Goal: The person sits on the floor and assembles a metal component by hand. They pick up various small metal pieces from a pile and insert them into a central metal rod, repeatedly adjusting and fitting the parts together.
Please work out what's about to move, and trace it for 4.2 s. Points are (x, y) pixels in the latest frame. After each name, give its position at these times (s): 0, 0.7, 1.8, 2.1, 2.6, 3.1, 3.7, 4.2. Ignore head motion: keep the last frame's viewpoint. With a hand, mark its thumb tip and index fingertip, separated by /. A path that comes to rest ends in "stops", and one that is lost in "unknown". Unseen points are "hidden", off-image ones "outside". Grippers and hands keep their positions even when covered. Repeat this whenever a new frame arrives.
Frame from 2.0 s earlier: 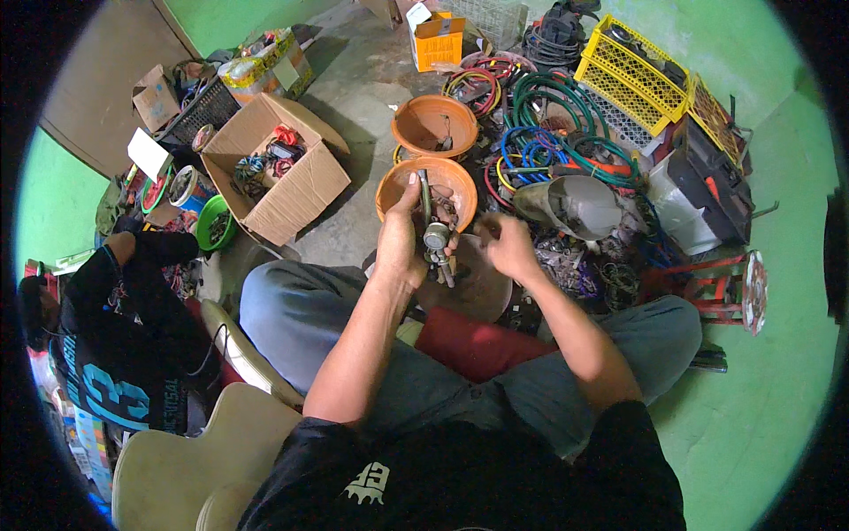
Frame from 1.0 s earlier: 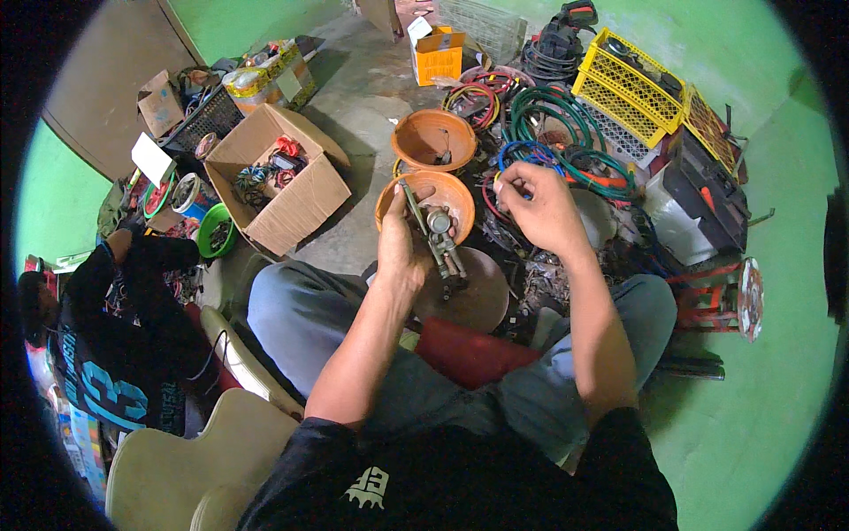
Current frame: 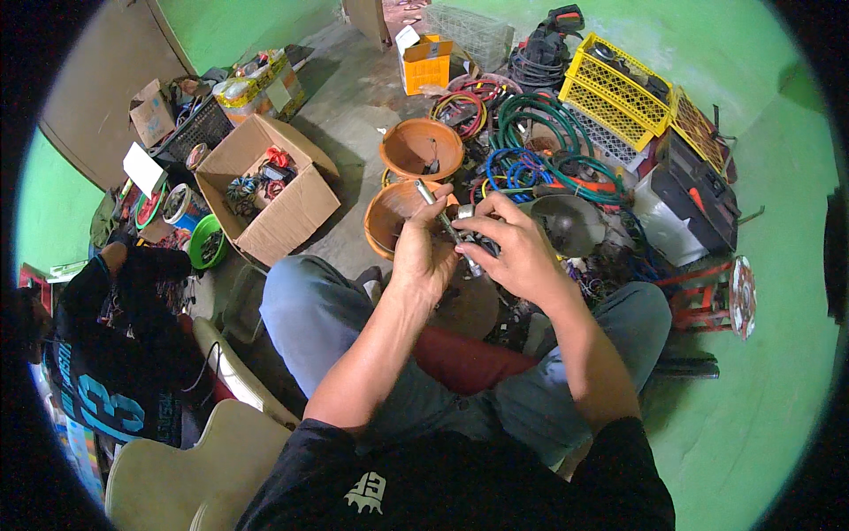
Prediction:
bunch of metal parts with long bolt: (454, 230) (481, 238) (478, 238) (479, 235) (489, 224) (489, 222) (486, 226) (485, 229)
small silver nut: hidden hidden hidden hidden hidden hidden (558, 204) (599, 196)
left hand: (440, 199)/(450, 186) (463, 197)/(475, 195) (459, 195)/(478, 193) (457, 195)/(478, 188) (471, 192)/(496, 185) (470, 186)/(487, 180) (459, 186)/(483, 177) (457, 191)/(476, 183)
right hand: (464, 248)/(464, 226) (545, 180)/(528, 183) (578, 216)/(581, 215) (566, 197)/(564, 194) (505, 250)/(522, 226) (512, 243)/(522, 223) (567, 202)/(557, 196) (605, 198)/(604, 190)

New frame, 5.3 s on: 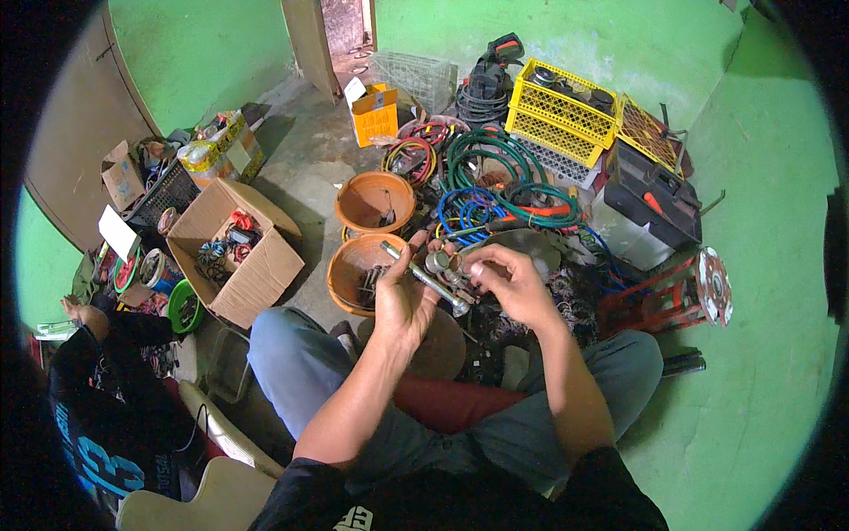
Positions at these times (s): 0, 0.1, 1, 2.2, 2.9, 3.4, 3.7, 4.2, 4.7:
bunch of metal parts with long bolt: (434, 277) (435, 275) (438, 267) (451, 266) (448, 263) (444, 261) (446, 260) (452, 261) (455, 263)
left hand: (405, 246)/(420, 234) (403, 246)/(418, 236) (411, 247)/(421, 229) (415, 245)/(443, 239) (414, 243)/(438, 237) (409, 242)/(429, 234) (416, 242)/(437, 235) (419, 243)/(436, 254) (418, 240)/(432, 248)
right hand: (474, 269)/(468, 262) (470, 283)/(466, 272) (455, 300)/(467, 259) (502, 257)/(492, 256) (530, 236)/(537, 230) (493, 243)/(493, 242) (479, 272)/(489, 268) (492, 265)/(492, 267) (502, 260)/(499, 263)

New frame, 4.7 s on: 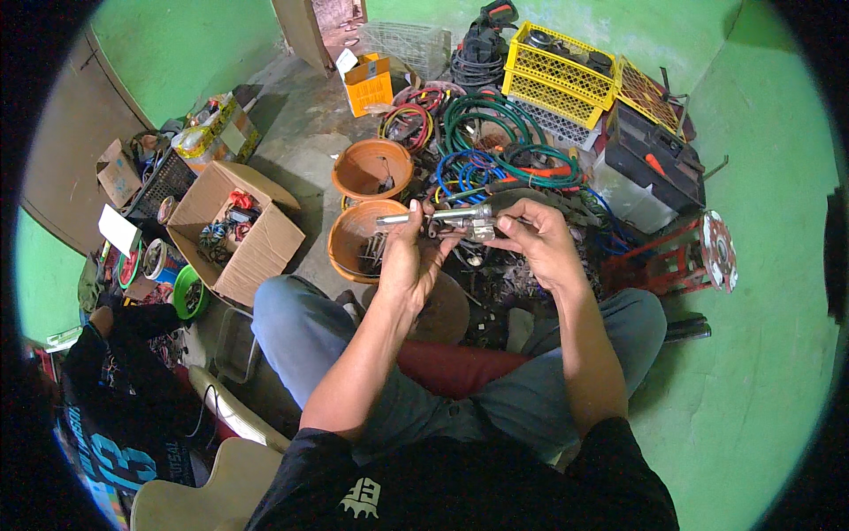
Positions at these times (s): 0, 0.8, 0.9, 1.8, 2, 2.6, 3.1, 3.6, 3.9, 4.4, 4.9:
bunch of metal parts with long bolt: (451, 222) (459, 223) (451, 222) (439, 230) (440, 230) (444, 224) (459, 211) (499, 137) (462, 121) (441, 132) (437, 128)
left hand: (413, 201)/(428, 208) (414, 201)/(434, 209) (402, 199)/(422, 206) (411, 221)/(425, 219) (411, 218)/(426, 216) (422, 214)/(444, 212) (445, 232)/(452, 208) (360, 153)/(377, 147) (361, 129)/(370, 132) (360, 158)/(360, 160) (385, 102)/(424, 117)
right hand: (500, 218)/(497, 221) (517, 214)/(511, 215) (540, 203)/(533, 203) (519, 207)/(520, 204) (495, 224)/(492, 213) (467, 224)/(472, 208) (486, 207)/(485, 206) (537, 129)/(526, 135) (488, 108)/(482, 117) (459, 118)/(455, 132) (458, 112)/(448, 128)

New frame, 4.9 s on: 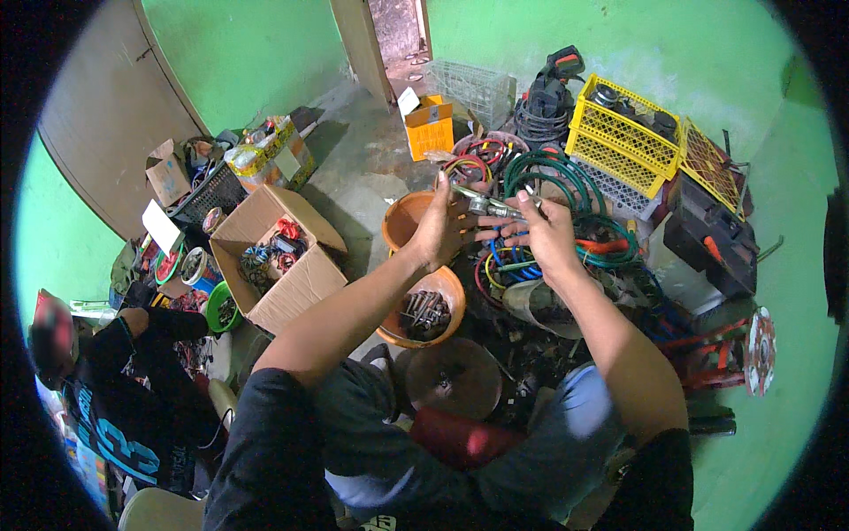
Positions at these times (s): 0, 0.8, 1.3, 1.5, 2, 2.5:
bunch of metal parts with long bolt: (495, 206) (472, 272) (483, 266) (476, 272) (457, 265) (456, 269)
left hand: (442, 170)/(483, 187) (463, 252)/(465, 272) (477, 247)/(479, 249) (475, 249)/(485, 263) (451, 236)/(465, 246) (451, 240)/(471, 245)
right hand: (520, 191)/(507, 205) (468, 295)/(482, 259) (479, 283)/(491, 257) (475, 286)/(486, 259) (477, 275)/(490, 251) (491, 267)/(496, 245)

